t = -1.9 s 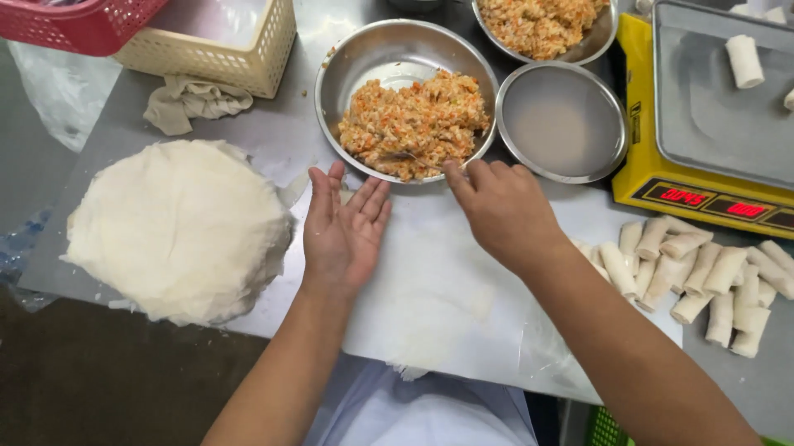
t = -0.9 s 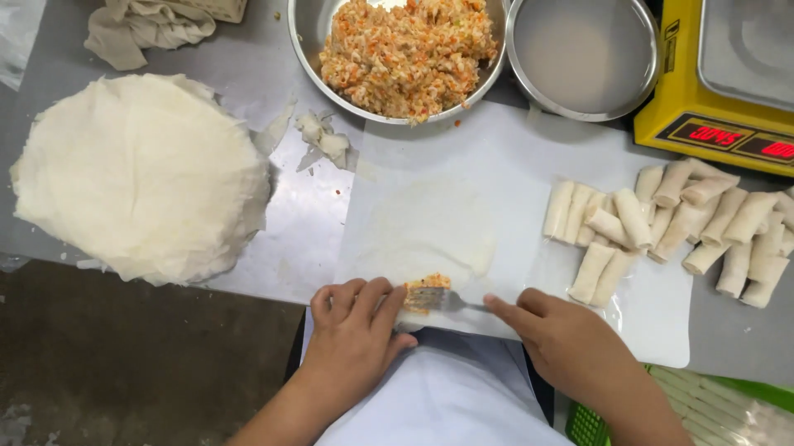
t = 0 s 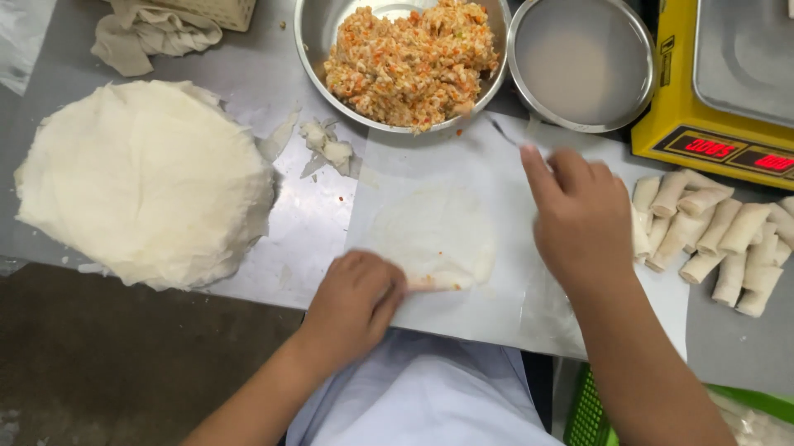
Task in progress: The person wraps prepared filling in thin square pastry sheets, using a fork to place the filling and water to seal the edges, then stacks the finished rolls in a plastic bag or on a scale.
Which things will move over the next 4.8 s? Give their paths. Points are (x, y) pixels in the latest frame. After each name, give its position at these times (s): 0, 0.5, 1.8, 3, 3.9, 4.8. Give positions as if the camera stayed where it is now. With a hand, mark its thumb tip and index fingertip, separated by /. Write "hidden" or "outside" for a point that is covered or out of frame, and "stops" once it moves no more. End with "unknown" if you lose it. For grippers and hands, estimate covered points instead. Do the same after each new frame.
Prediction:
thin pastry wrapper / spring roll: (428, 245) (425, 282) (437, 253) (439, 224) (427, 287) (424, 261)
left hand: (398, 285)/(397, 290) (423, 308)/(411, 294) (403, 270)/(414, 271) (426, 252)/(430, 239) (415, 298)/(413, 289) (400, 283)/(408, 276)
right hand: (560, 181)/(530, 148) (427, 301)/(435, 296) (476, 302)/(456, 261) (448, 227)/(435, 218) (440, 284)/(389, 256) (431, 281)/(429, 274)

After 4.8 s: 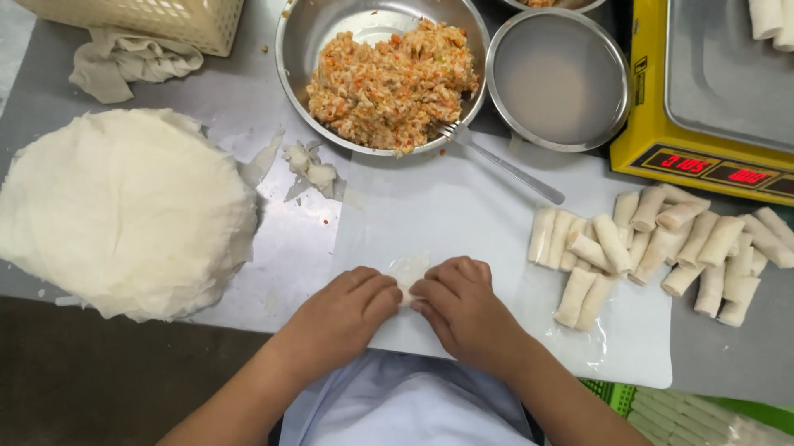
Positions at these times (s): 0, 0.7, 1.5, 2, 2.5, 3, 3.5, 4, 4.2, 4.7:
thin pastry wrapper / spring roll: (408, 285) (408, 261) (536, 278) hidden hidden hidden hidden hidden hidden hidden
thin pastry wrapper / spring roll: hidden hidden hidden (114, 211) (114, 211) (108, 211) (67, 259) (48, 326) (149, 418) (407, 243)
left hand: (385, 306)/(393, 298) (399, 247)/(394, 247) (375, 333)/(379, 309) (233, 266)/(198, 243) (194, 254)/(204, 251) (193, 241)/(199, 249) (60, 280)/(36, 267) outside (129, 406)/(123, 393) (366, 257)/(359, 238)
right hand: (416, 303)/(414, 295) (422, 236)/(426, 243) (544, 301)/(553, 279) (465, 280)/(476, 268) (336, 297)/(337, 293) (272, 277)/(266, 269) (262, 275)/(248, 221) (276, 318)/(262, 299) (270, 354)/(238, 284) (470, 238)/(462, 221)

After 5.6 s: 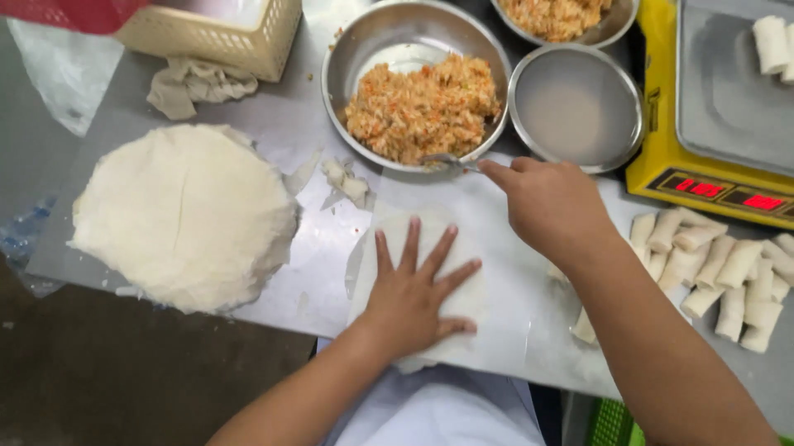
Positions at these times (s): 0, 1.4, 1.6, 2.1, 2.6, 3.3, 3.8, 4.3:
metal fork: (471, 166) (502, 197) (484, 218) (470, 333) (490, 312) (475, 307) (469, 152) (497, 157)
thin pastry wrapper / spring roll: (419, 285) (429, 289) (429, 289) (429, 289) (416, 283) (412, 285) (420, 269) (418, 279)
left hand: (476, 328)/(474, 265) (418, 248)/(424, 218) (429, 239)/(429, 209) (381, 345)/(389, 338) (391, 346)/(400, 335) (401, 354)/(407, 357) (388, 289)/(381, 258) (408, 335)/(424, 315)
right hand: (521, 186)/(486, 169) (530, 221)/(516, 200) (508, 232)/(495, 218) (529, 361)/(481, 328) (540, 321)/(502, 307) (529, 325)/(487, 305) (506, 172)/(478, 157) (440, 325)/(435, 313)

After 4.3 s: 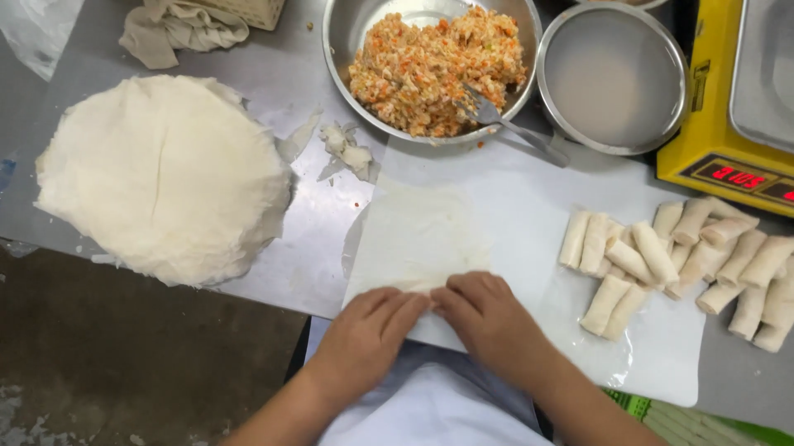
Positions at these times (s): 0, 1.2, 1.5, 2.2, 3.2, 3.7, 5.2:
thin pastry wrapper / spring roll: (422, 260) (442, 235) (441, 232) (429, 233) (422, 301) (419, 321) (419, 297)
left hand: (407, 318)/(425, 298) (418, 284)/(441, 264) (420, 289)/(442, 259) (430, 257)/(426, 249) (413, 330)/(419, 319) (408, 334)/(410, 323) (406, 303)/(404, 305)
right hand: (441, 309)/(437, 295) (478, 298)/(461, 259) (466, 277)/(454, 260) (438, 253)/(439, 250) (459, 238)/(495, 183) (424, 307)/(368, 277) (444, 314)/(428, 312)

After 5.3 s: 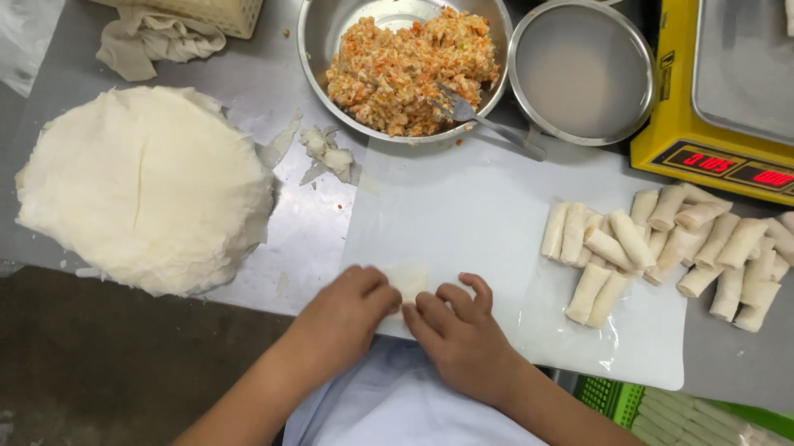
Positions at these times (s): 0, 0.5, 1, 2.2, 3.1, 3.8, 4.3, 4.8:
thin pastry wrapper / spring roll: (407, 292) (402, 283) (403, 258) (597, 221) stops
thin pastry wrapper / spring roll: hidden hidden hidden (153, 188) (130, 183) outside (277, 245) (410, 203)
left hand: (386, 311)/(390, 304) (386, 274)/(385, 275) (390, 227)/(386, 230) (146, 238)/(142, 224) (222, 189)/(226, 189) outside (238, 231)/(261, 213) (359, 179)/(379, 168)
right hand: (429, 313)/(411, 308) (421, 280)/(423, 285) (434, 216)/(434, 224) (564, 288)/(562, 280) (290, 252)/(276, 238) (277, 269)/(290, 271) (334, 219)/(311, 120) (446, 229)/(460, 233)

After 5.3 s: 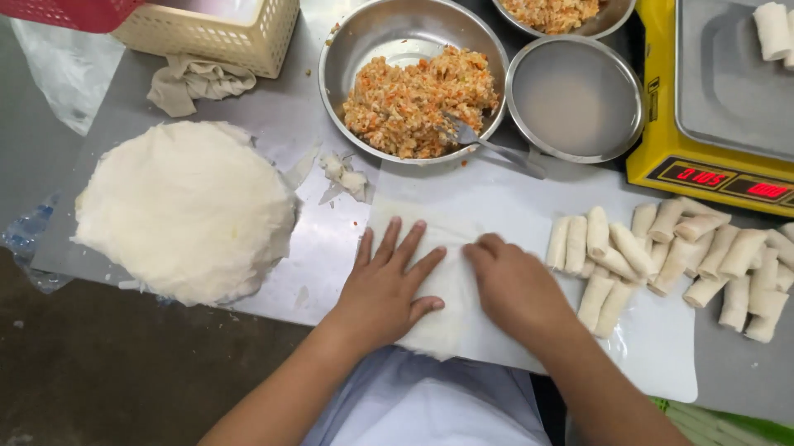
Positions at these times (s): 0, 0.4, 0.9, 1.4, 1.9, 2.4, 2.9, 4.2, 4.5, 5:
metal fork: (494, 147) (473, 151) (425, 157) (478, 292) (476, 289) (470, 248) (459, 281) (509, 147) stops
thin pastry wrapper / spring roll: (424, 275) (419, 276) (425, 274) (425, 274) (425, 274) (425, 274) (425, 274) (421, 266) (410, 261) (454, 260)
left hand: (446, 301)/(443, 253) (493, 319)/(485, 258) (427, 374)/(450, 291) (405, 331)/(404, 337) (419, 330)/(424, 329) (413, 342)/(421, 344) (407, 338)/(414, 341) (402, 288)/(404, 279) (403, 282)/(382, 267) (426, 296)/(435, 283)
right hand: (478, 263)/(467, 253) (497, 164)/(485, 154) (473, 192)/(432, 151) (509, 296)/(479, 289) (525, 306)/(477, 288) (519, 270)/(480, 248) (515, 299)/(466, 277) (464, 263)/(455, 236) (435, 262)/(436, 242) (483, 315)/(466, 276)

